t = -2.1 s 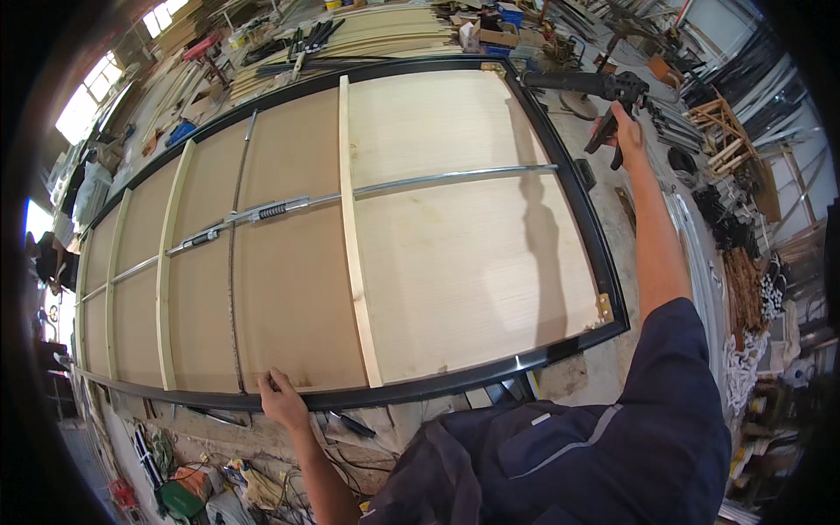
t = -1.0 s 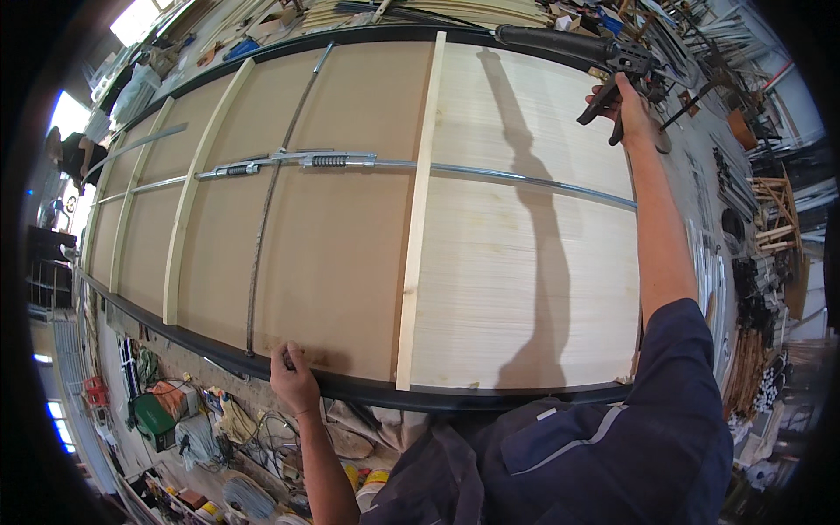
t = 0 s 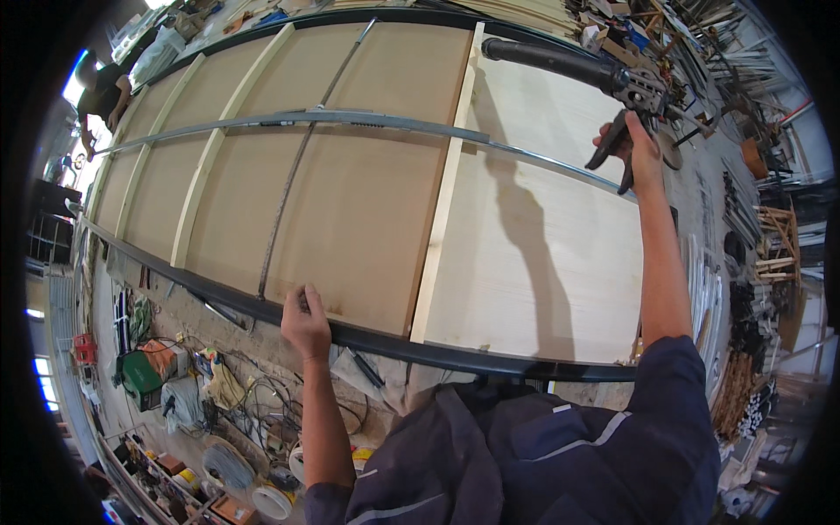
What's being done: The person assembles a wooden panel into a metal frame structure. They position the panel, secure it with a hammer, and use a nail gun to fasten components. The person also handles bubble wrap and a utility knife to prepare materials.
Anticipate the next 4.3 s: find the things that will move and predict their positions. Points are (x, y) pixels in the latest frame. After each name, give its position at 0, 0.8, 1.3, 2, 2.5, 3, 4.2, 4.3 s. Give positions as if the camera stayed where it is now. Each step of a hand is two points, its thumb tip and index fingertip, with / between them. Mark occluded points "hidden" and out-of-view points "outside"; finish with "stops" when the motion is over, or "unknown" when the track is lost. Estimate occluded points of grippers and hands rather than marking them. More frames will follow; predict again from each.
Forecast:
black caulking gun: (591, 72) (626, 320) (566, 367) (530, 495) (543, 481) (666, 485) (700, 446) (700, 444)
left hand: (308, 288)/(307, 290) (328, 283)/(325, 285) (335, 289)/(330, 292) (459, 375)/(476, 384) (400, 372)/(419, 383) (602, 410)/(606, 425) (420, 420)/(410, 418) (424, 419)/(414, 417)
right hand: (628, 112)/(612, 122) (651, 446)/(636, 407) (581, 454)/(569, 429) outside outside/(576, 518) outside (725, 506)/(711, 502) (725, 502)/(712, 498)

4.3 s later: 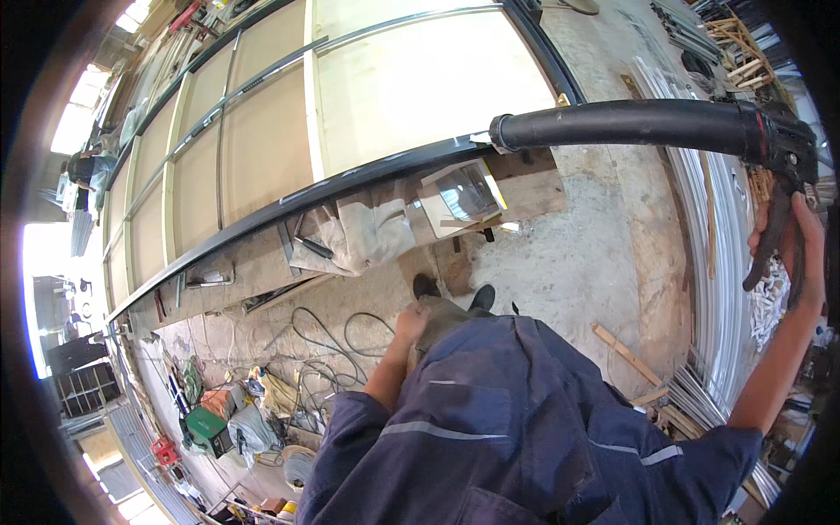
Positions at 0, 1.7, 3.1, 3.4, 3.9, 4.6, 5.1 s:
black caulking gun: (682, 126) (438, 64) (251, 264) (253, 258) (255, 260) (270, 253) (253, 244)
left hand: (424, 309)/(417, 315) (357, 339)/(359, 345) (289, 373)/(298, 377) (284, 376)/(293, 381) (273, 376)/(282, 379) (263, 364)/(272, 368) (245, 381)/(253, 383)
right hand: (793, 188)/(771, 198) (667, 127)/(666, 82) (259, 274)/(262, 277) (263, 272)/(264, 279) (262, 261)/(269, 263) (286, 249)/(288, 255) (239, 271)/(244, 264)

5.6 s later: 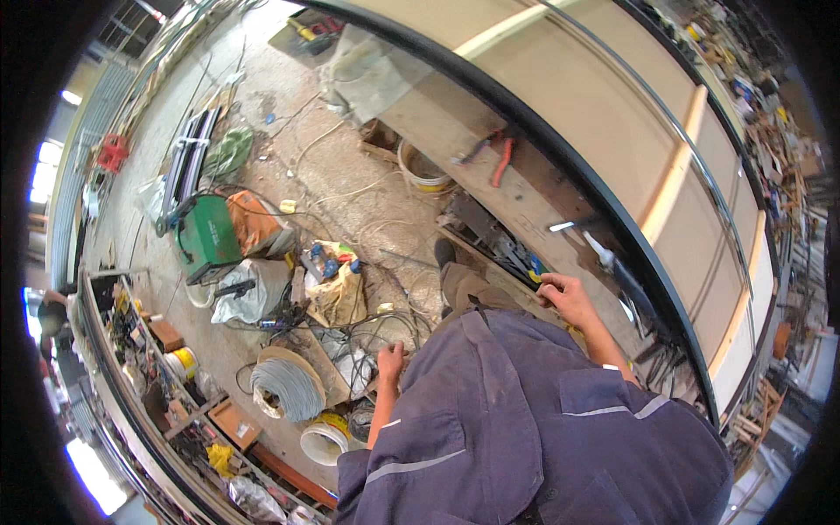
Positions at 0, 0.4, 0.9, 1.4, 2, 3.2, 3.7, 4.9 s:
left hand: (400, 341)/(400, 347) (351, 301)/(359, 308) (166, 111)/(173, 107) unknown
right hand: (544, 288)/(539, 282) (454, 187)/(450, 187) (381, 111)/(381, 111) (329, 88)/(334, 89) (274, 59)/(275, 61) outside outside (325, 2)/(333, 5)

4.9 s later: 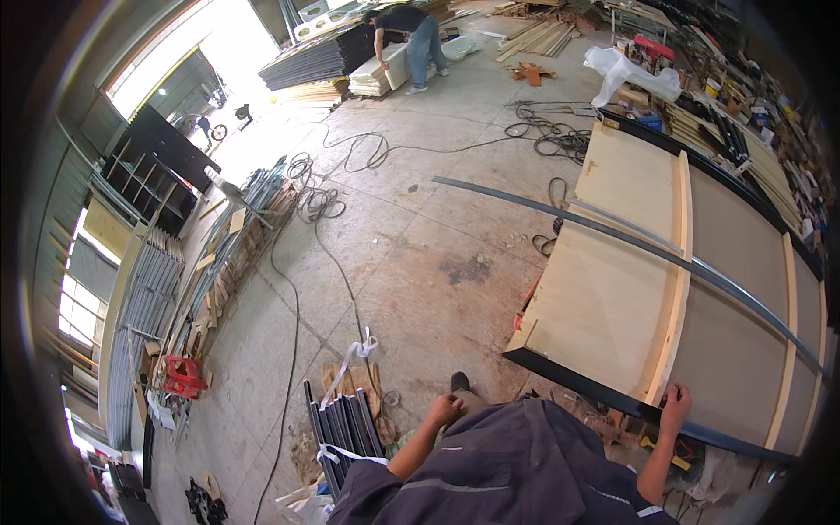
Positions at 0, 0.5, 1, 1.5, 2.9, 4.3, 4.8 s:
left hand: (461, 401)/(456, 402) (427, 374)/(424, 377) (409, 346)/(407, 347) (420, 352)/(416, 351) (425, 388)/(422, 389) (362, 279)/(360, 287) (379, 198)/(376, 202)
right hand: (673, 388)/(673, 384) (667, 391)/(674, 389) (661, 390)/(671, 390) (660, 378)/(668, 378) (668, 387)/(674, 385) (474, 136)/(473, 140) (502, 150)/(501, 151)

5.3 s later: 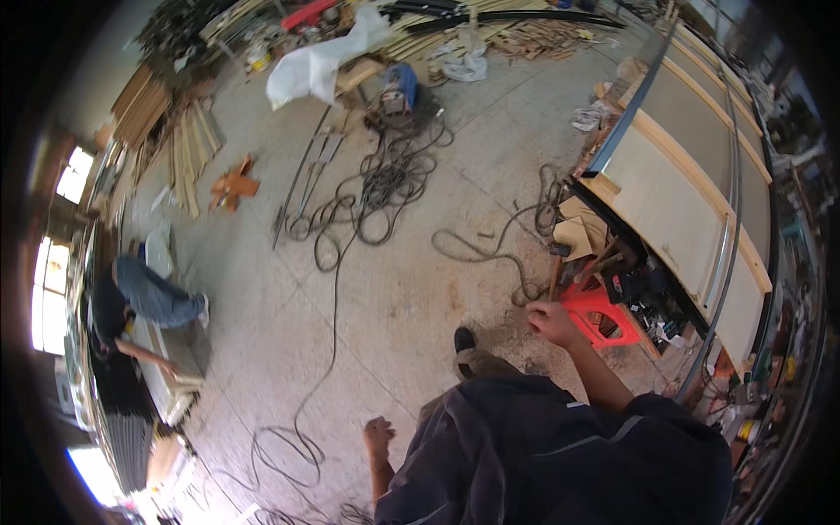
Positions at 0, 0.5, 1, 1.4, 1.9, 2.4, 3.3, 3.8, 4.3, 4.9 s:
left hand: (379, 417)/(385, 419) (376, 288)/(376, 299) (409, 127)/(408, 135) (411, 128)/(404, 133) (465, 72)/(460, 76) (534, 36)/(532, 39) (593, 52)/(590, 55) (577, 31)/(576, 32) (607, 37)/(605, 39) (600, 39)/(599, 42)
right hand: (531, 315)/(528, 317) (497, 197)/(493, 200) (523, 151)/(523, 155) (537, 98)/(537, 103) (557, 83)/(556, 87) (550, 99)/(549, 100) (584, 88)/(583, 89) (615, 50)/(615, 56) (632, 64)/(632, 70) (641, 85)/(641, 87)

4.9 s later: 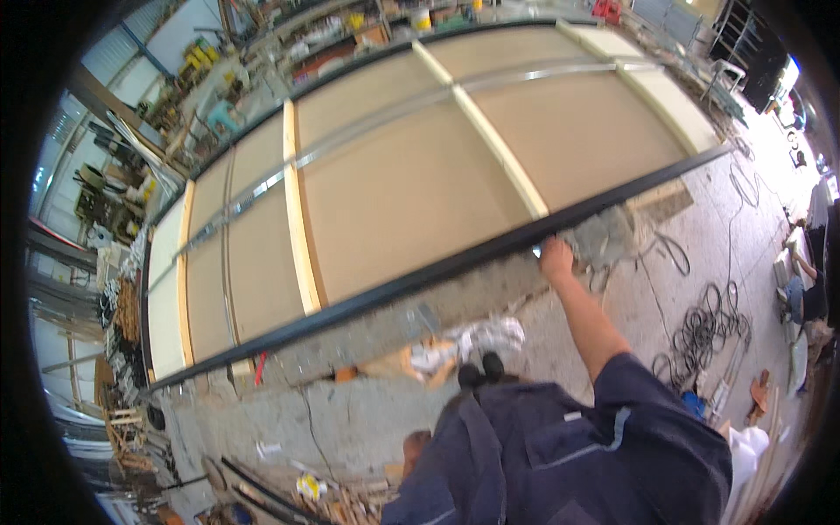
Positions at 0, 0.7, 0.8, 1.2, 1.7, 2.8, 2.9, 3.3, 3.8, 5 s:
black utility knife: (539, 249) (649, 364) (656, 366) (700, 346) (721, 343) (771, 233) (769, 237) (766, 262) (789, 225) (804, 211)
left hand: (427, 432)/(425, 431) (473, 364)/(466, 369) (482, 359)/(476, 365) (587, 315)/(578, 316) (638, 266)/(629, 266) (708, 200)/(703, 199) (712, 196)/(707, 195) (751, 173)/(748, 175) (754, 172)/(750, 171) (780, 174)/(777, 172)
right hand: (546, 248)/(547, 247) (634, 371)/(632, 367) (642, 373)/(640, 370) (692, 348)/(687, 350) (715, 345)/(713, 350) (768, 237)/(766, 240) (766, 239)/(765, 243) (764, 260)/(762, 264) (787, 225)/(785, 229) (803, 211)/(802, 213)

